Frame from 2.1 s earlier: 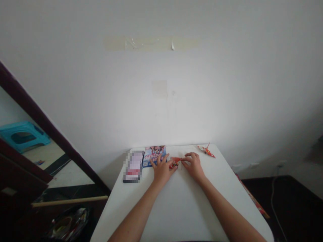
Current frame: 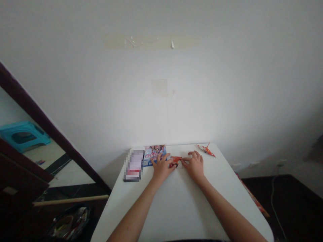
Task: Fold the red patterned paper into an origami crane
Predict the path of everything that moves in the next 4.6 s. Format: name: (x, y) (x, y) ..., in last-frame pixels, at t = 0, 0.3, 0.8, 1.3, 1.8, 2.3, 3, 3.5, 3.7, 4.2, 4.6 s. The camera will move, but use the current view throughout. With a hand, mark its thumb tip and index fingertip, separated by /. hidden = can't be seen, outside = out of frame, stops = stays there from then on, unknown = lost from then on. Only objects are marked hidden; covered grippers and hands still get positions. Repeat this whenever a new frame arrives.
right hand: (183, 160)/(182, 159) (183, 160)/(182, 158) (186, 158)/(184, 157) (182, 161)/(180, 159) (182, 161)/(181, 159) (183, 160)/(181, 157) (182, 159)/(181, 158) (182, 164)/(180, 157) (181, 162)/(180, 160) (180, 164)/(180, 161) (180, 168)/(180, 161)

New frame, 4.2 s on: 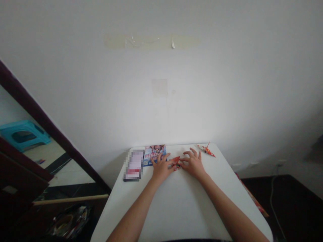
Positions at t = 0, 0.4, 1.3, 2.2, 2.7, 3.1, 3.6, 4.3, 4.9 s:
left hand: (175, 168)/(176, 164) (175, 168)/(175, 164) (176, 167)/(176, 164) (176, 167)/(177, 164) (176, 167)/(176, 163) (176, 167)/(176, 162) (175, 167)/(176, 164) (173, 165)/(172, 156) (174, 166)/(175, 156)
right hand: (180, 164)/(180, 161) (180, 168)/(180, 161) (182, 166)/(181, 167) (182, 158)/(181, 156) (181, 159)/(180, 158) (181, 160)/(180, 158) (180, 166)/(180, 158) (181, 169)/(181, 156) (182, 164)/(182, 160)

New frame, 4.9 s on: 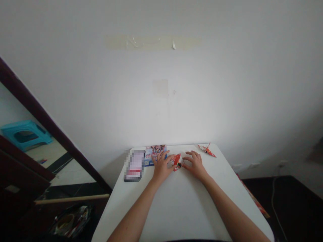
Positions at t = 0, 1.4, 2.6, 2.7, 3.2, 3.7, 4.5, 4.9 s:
left hand: (175, 166)/(175, 157) (175, 168)/(176, 166) (176, 167)/(179, 164) stops

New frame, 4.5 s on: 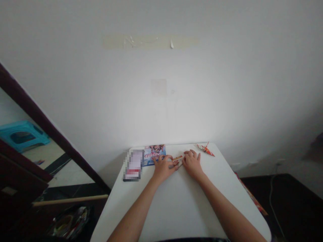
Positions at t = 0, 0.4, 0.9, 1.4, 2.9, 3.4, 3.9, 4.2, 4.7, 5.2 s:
right hand: (184, 159)/(183, 159) (184, 159)/(183, 158) (184, 159)/(184, 158) (183, 158)/(183, 158) (185, 157)/(185, 158) (184, 157)/(184, 158) (184, 158)/(184, 158) (184, 159)/(184, 158) (183, 162)/(182, 159) (181, 166)/(182, 161)

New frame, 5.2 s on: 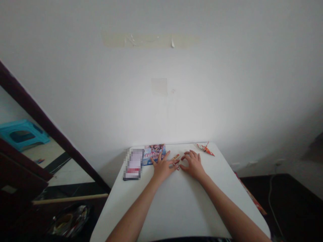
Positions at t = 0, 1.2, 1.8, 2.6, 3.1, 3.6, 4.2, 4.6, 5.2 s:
right hand: (181, 166)/(182, 160) (182, 166)/(180, 167) (182, 159)/(181, 160) (182, 158)/(182, 157) (181, 160)/(181, 158) (180, 167)/(181, 158) (180, 170)/(181, 157) (181, 168)/(179, 160) (178, 166)/(181, 158)

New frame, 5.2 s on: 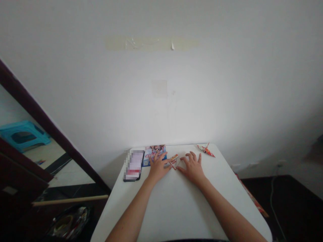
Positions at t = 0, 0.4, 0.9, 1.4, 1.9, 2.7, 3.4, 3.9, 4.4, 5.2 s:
right hand: (178, 167)/(181, 160) (182, 164)/(180, 159) (183, 164)/(178, 164) (179, 167)/(178, 166) (180, 166)/(180, 168) (179, 165)/(177, 162) (180, 163)/(181, 165) (180, 164)/(181, 166) (180, 164)/(181, 166) (178, 164)/(178, 165)

